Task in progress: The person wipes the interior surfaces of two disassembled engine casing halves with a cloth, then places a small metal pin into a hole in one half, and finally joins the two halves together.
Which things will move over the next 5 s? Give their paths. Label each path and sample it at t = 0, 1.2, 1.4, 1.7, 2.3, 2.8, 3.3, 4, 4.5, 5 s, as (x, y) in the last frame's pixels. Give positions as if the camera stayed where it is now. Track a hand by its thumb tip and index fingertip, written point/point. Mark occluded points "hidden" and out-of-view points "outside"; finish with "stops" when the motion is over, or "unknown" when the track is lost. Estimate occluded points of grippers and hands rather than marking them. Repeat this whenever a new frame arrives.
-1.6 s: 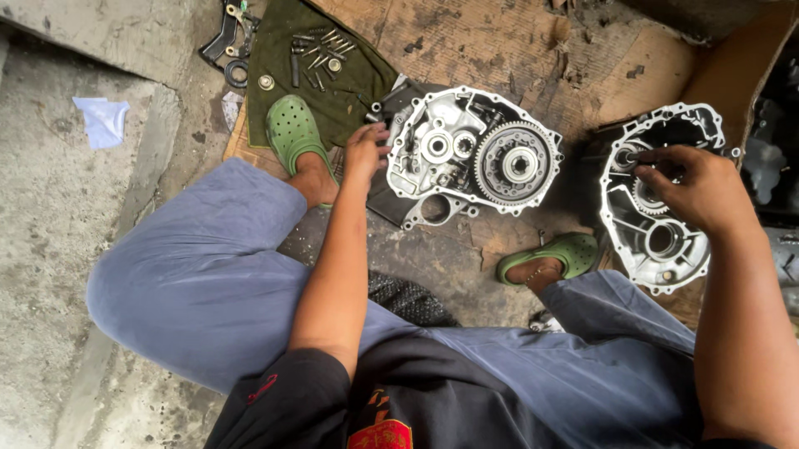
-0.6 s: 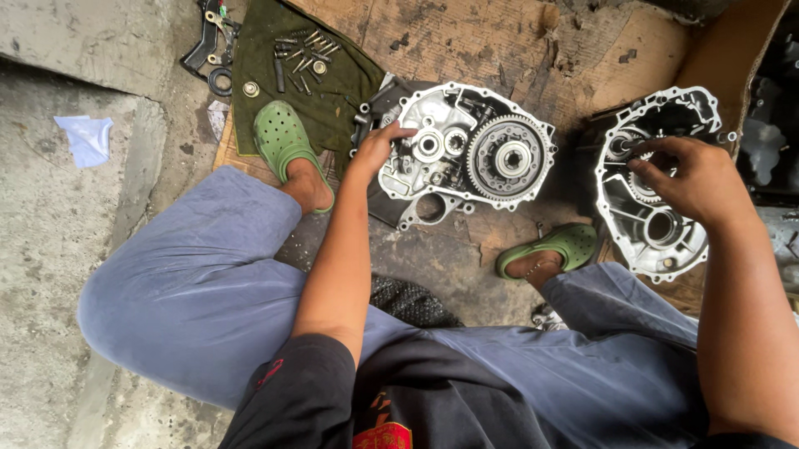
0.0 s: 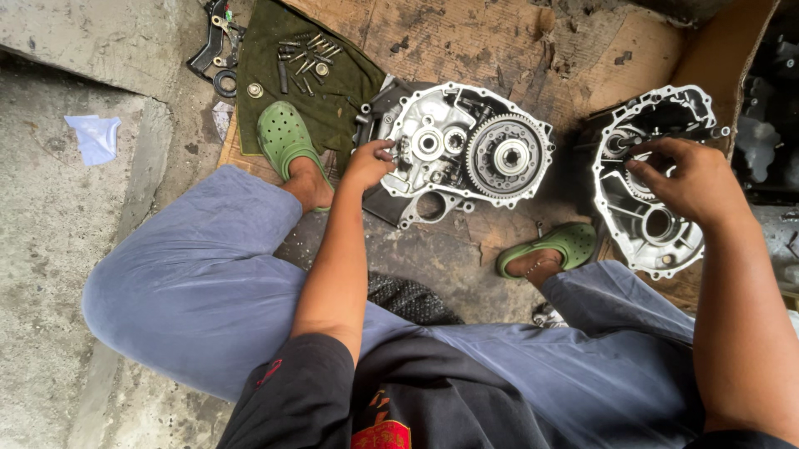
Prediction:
small metal pin: (391, 151) (353, 122) (354, 132) (353, 133) (371, 116) (386, 100) (551, 171) (508, 212) (483, 236) (458, 204)
left hand: (403, 164)/(401, 134) (375, 104)/(372, 100) (376, 111)/(374, 109) (374, 113)/(374, 111) (370, 118)/(369, 113) (394, 89)/(395, 86) (570, 183)/(570, 172) (576, 246)/(573, 236) (497, 247)/(490, 238) (470, 214)/(460, 200)
right hand: (628, 168)/(645, 150) (660, 180)/(678, 162) (658, 177)/(675, 159) (655, 169)/(668, 150) (709, 167)/(723, 149) (785, 302)/outside (717, 273)/(730, 270) (683, 249)/(703, 248) stops

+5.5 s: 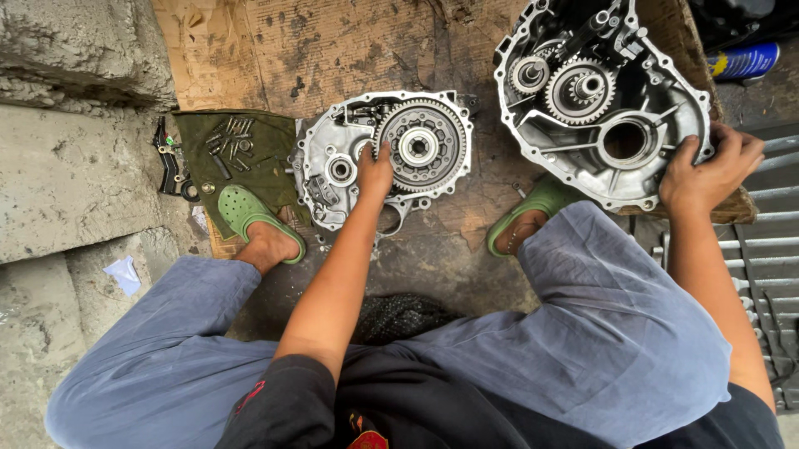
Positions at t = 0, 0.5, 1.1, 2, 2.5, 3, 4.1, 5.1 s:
aluminium casing half with gear shafts: (599, 106) (599, 106) (599, 106) (599, 106) (599, 106) (599, 106) (599, 106) (566, 90)
left hand: (388, 132)/(367, 131) (386, 196)/(372, 162) (384, 201)/(367, 167) (393, 201)/(369, 166) (403, 220)/(384, 188) (419, 214)/(401, 188) (549, 168)/(542, 158) (662, 176)/(598, 139)
right hand: (694, 146)/(709, 131) (693, 149)/(708, 135) (694, 147)/(709, 134) (694, 142)/(711, 129) (674, 156)/(720, 112) (670, 276)/(719, 245) (639, 271)/(649, 261) (658, 171)/(650, 150)

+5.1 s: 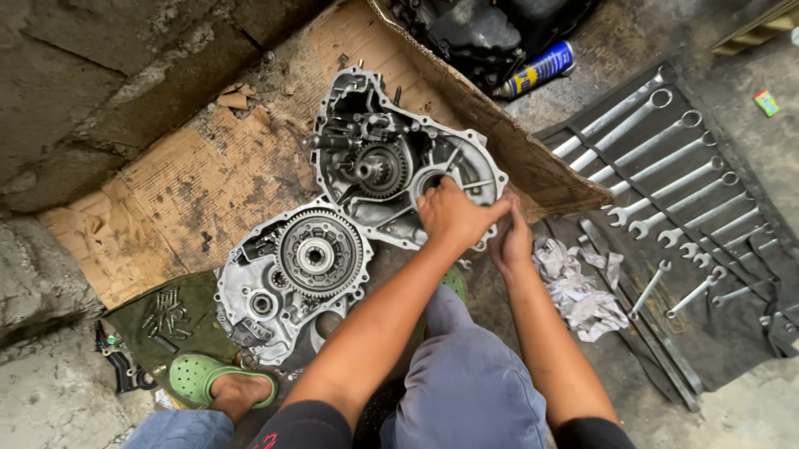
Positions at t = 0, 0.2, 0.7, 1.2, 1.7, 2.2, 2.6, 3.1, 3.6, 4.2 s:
aluminium casing half with gear shafts: (402, 165) (390, 168) (365, 160) (347, 150) (321, 153) (252, 403) outside outside (300, 398) (315, 419)
left hand: (511, 201)/(450, 190) (486, 210)/(437, 200) (426, 196)/(385, 185) (361, 162)/(362, 168) (270, 192)/(287, 192) outside outside outside outside outside
right hand: (513, 192)/(502, 176) (488, 171)/(469, 172) (441, 133)/(433, 135) (411, 98)/(382, 119) (408, 150)/(382, 153) (322, 302)/(276, 301) (335, 368)/(310, 384) (394, 326)/(379, 339) (427, 282)/(415, 299) (459, 298)/(440, 311)

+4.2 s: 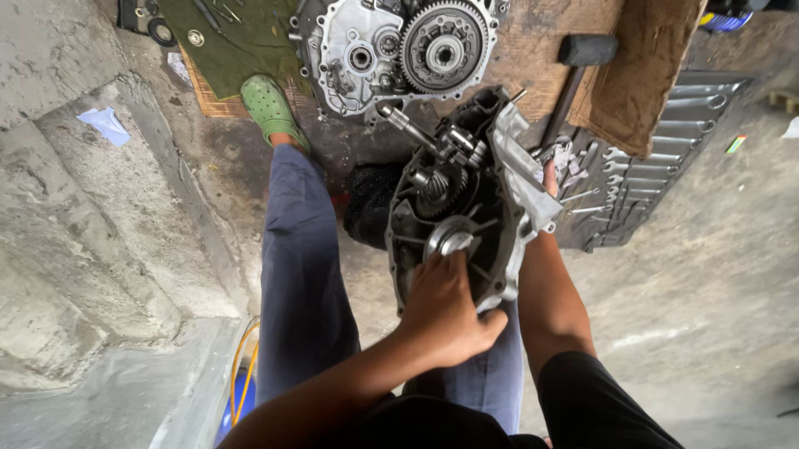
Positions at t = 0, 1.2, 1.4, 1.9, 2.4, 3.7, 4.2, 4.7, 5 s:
aluminium casing half with gear shafts: (472, 206) (486, 191) (498, 185) (526, 157) (509, 135) (522, 150) (531, 142) (540, 136) (540, 121)
left hand: (497, 313)/(459, 257) (496, 198)/(479, 187) (528, 170)/(501, 165) (560, 126)/(541, 131) (543, 105)/(524, 94) (593, 103)/(582, 80) unknown
right hand: (538, 160)/(513, 156) (505, 176)/(480, 162) (525, 192)/(505, 172) (548, 197)/(530, 180) (530, 187)/(512, 171) (539, 106)/(609, 72) unknown

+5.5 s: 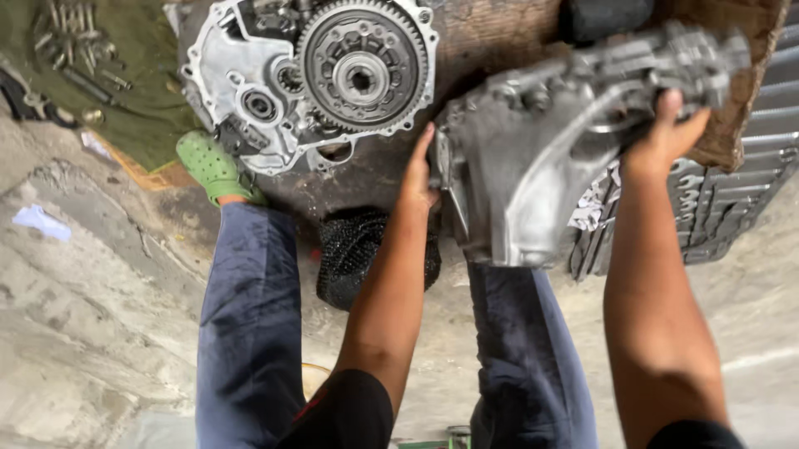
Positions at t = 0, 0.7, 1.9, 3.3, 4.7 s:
aluminium casing half with gear shafts: (549, 143) (432, 258) (318, 208) (317, 135) (301, 116)
left hand: (431, 114)/(453, 127) (302, 209)/(312, 196) (206, 164)/(231, 166) (189, 46)/(223, 87) (178, 34)/(213, 74)
right hand: (678, 85)/(710, 60) (601, 202)/(581, 155) (447, 127)/(442, 94) (424, 69)/(426, 111) (402, 40)/(433, 67)

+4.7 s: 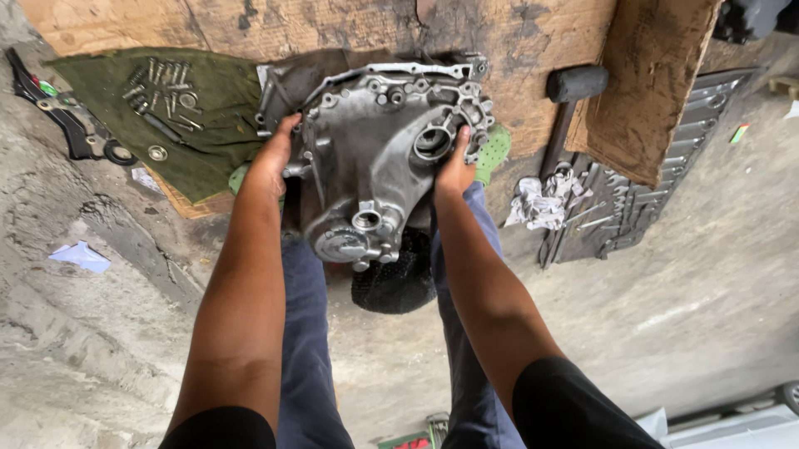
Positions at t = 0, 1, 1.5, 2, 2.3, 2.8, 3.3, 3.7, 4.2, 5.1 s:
aluminium casing half with gear shafts: (381, 162) (377, 157) (377, 148) (375, 143) (374, 138) (374, 134) (376, 144) (377, 139) (376, 130) (376, 130)
left hand: (303, 105)/(296, 125) (270, 120)/(286, 107) (292, 127)/(306, 121) (303, 121)/(321, 116) (295, 121)/(311, 120) (294, 111)/(309, 110) (299, 112)/(318, 112) (295, 120)/(315, 122) (290, 110)/(303, 109) (269, 125)/(297, 112)
right hand: (469, 116)/(472, 125) (484, 81)/(480, 80) (491, 76)/(479, 66) (477, 88)/(485, 87) (477, 85)/(493, 80) (479, 81)/(501, 78) (481, 85)/(500, 91) (483, 73)/(494, 89) (469, 75)/(492, 86) (465, 66)/(489, 78)

